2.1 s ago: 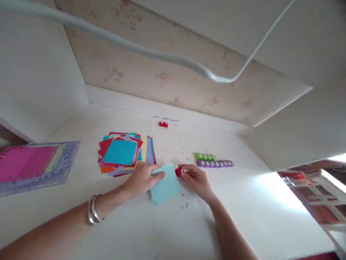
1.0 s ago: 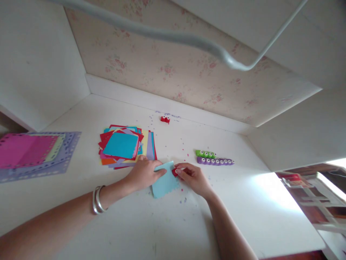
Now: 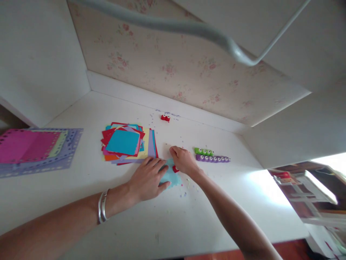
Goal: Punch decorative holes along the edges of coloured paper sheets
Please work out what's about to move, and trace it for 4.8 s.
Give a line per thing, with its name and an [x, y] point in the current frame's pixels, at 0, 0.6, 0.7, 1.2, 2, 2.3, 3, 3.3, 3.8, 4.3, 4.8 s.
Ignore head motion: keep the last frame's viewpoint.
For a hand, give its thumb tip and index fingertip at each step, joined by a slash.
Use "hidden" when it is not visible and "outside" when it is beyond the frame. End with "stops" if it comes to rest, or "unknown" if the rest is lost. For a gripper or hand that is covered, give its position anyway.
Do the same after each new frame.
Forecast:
light blue paper sheet: [171, 176] [171, 176] [171, 176] [171, 176] [171, 176] [171, 176] [171, 176] [171, 176] [169, 177] [164, 178] [167, 181]
left hand: [171, 183]/[169, 170] [171, 185]/[170, 171] [172, 185]/[170, 171] [171, 185]/[169, 170] [171, 186]/[168, 172] [171, 187]/[168, 172] [171, 187]/[168, 171] [171, 186]/[170, 171] [170, 175]/[169, 159] [168, 169]/[168, 161] [168, 169]/[169, 163]
right hand: [172, 149]/[171, 154] [173, 149]/[171, 152] [174, 148]/[172, 151] [174, 152]/[174, 153] [173, 153]/[174, 154] [173, 152]/[174, 154] [179, 146]/[178, 148] [179, 171]/[174, 166] [181, 173]/[177, 170] [178, 179]/[177, 166] [184, 169]/[181, 167]

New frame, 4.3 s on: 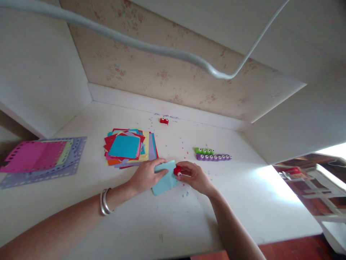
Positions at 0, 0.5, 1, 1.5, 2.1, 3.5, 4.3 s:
small red craft punch: [178, 171] [182, 168] [191, 162] [182, 164] [179, 166] [192, 164] [221, 147]
left hand: [168, 170]/[168, 162] [168, 169]/[169, 164] [166, 168]/[167, 161] [174, 168]/[175, 167] [172, 168]/[175, 168] [163, 159]/[165, 158] [160, 157]/[165, 156]
right hand: [178, 179]/[177, 166] [183, 169]/[180, 167] [194, 156]/[188, 161] [185, 158]/[178, 165] [181, 160]/[175, 167] [194, 160]/[186, 160] [222, 146]/[219, 146]

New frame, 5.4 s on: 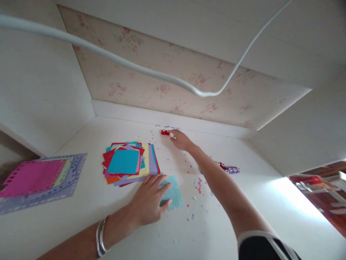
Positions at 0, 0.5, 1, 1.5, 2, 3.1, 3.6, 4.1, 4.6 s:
light blue paper sheet: [172, 193] [165, 191] [169, 195] [169, 194] [167, 196] [170, 196] stops
small red craft punch: [168, 133] [178, 147] [184, 180] [183, 181] [182, 181] [173, 186] stops
left hand: [169, 200]/[172, 186] [163, 191]/[169, 178] [168, 185]/[171, 172] [172, 181]/[172, 180] [171, 182]/[172, 184] [170, 204]/[169, 187] [169, 205]/[169, 190] stops
right hand: [172, 138]/[168, 131] [180, 150]/[176, 148] [187, 186]/[183, 178] [186, 184]/[182, 178] [185, 184]/[180, 179] [176, 182]/[174, 188] [175, 183]/[172, 186] [173, 184]/[171, 187] [173, 184]/[173, 189]

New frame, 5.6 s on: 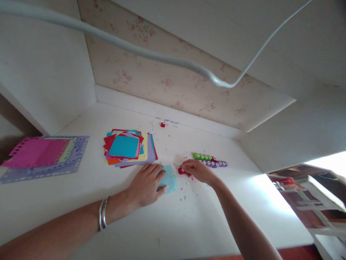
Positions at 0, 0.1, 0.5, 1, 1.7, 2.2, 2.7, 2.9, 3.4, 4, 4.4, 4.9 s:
light blue paper sheet: [168, 180] [168, 180] [168, 180] [168, 180] [168, 180] [168, 180] [164, 181] [163, 182] [163, 183] [163, 183] stops
small red craft punch: [182, 170] [183, 170] [201, 161] [220, 155] [218, 160] stops
small red craft punch: [163, 125] [163, 125] [163, 125] [163, 125] [163, 125] [164, 125] [171, 142] [177, 163] [175, 167] [175, 168] [175, 169] [172, 171]
left hand: [166, 186]/[166, 174] [166, 186]/[167, 174] [165, 183]/[168, 173] [166, 184]/[168, 173] [166, 183]/[169, 173] [165, 174]/[165, 164] [166, 174]/[166, 164] [166, 169]/[167, 169] [168, 167]/[164, 176] [167, 167]/[163, 175] [168, 166]/[163, 175] [167, 169]/[168, 166]
right hand: [183, 166]/[182, 173] [184, 166]/[182, 169] [204, 163]/[199, 157] [223, 155]/[218, 155] [200, 140]/[196, 138] [168, 127]/[164, 123] [173, 142]/[173, 139] [179, 166]/[178, 160] [177, 171]/[176, 163] [177, 171]/[176, 163] [177, 172]/[175, 164] [177, 169]/[172, 165]

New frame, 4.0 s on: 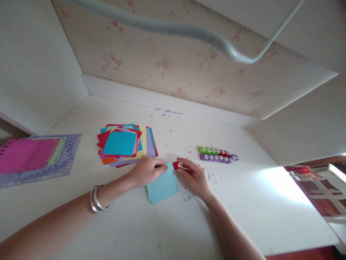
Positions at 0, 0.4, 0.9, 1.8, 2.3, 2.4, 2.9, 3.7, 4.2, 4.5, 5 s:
small red craft punch: [177, 165] [177, 166] [173, 169] [173, 169] [173, 169] [173, 169] [174, 169] [174, 169] [174, 169] [176, 170] [187, 166]
left hand: [168, 166]/[163, 175] [168, 165]/[163, 175] [167, 169]/[169, 165] [166, 193]/[168, 177] stops
right hand: [179, 170]/[178, 161] [178, 171]/[177, 162] [179, 168]/[173, 163] [176, 167]/[172, 168] [175, 168]/[172, 170] [175, 168]/[172, 169] [174, 167]/[173, 167] [174, 167]/[175, 171] [174, 168]/[175, 172] [178, 167]/[178, 171] [184, 169]/[181, 165]

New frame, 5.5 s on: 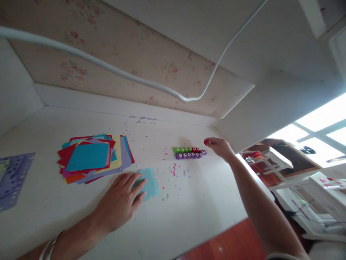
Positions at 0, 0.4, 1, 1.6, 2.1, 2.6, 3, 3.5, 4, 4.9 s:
small red craft punch: [208, 142] [201, 147] stops
left hand: [144, 194]/[147, 182] [143, 194]/[147, 182] [132, 183]/[132, 186] [112, 183]/[98, 199] [118, 189]/[107, 202] [120, 188]/[108, 201] [119, 188]/[108, 200] [160, 181]/[158, 184] [183, 162]/[184, 156] [181, 158]/[183, 158]
right hand: [207, 143]/[205, 141] [201, 147]/[197, 146] [203, 154]/[200, 156] [179, 163]/[185, 174] [177, 164]/[183, 174] [177, 164]/[183, 174] [182, 161]/[185, 171] [207, 160]/[208, 149] [205, 159]/[204, 151] [205, 158]/[202, 154]

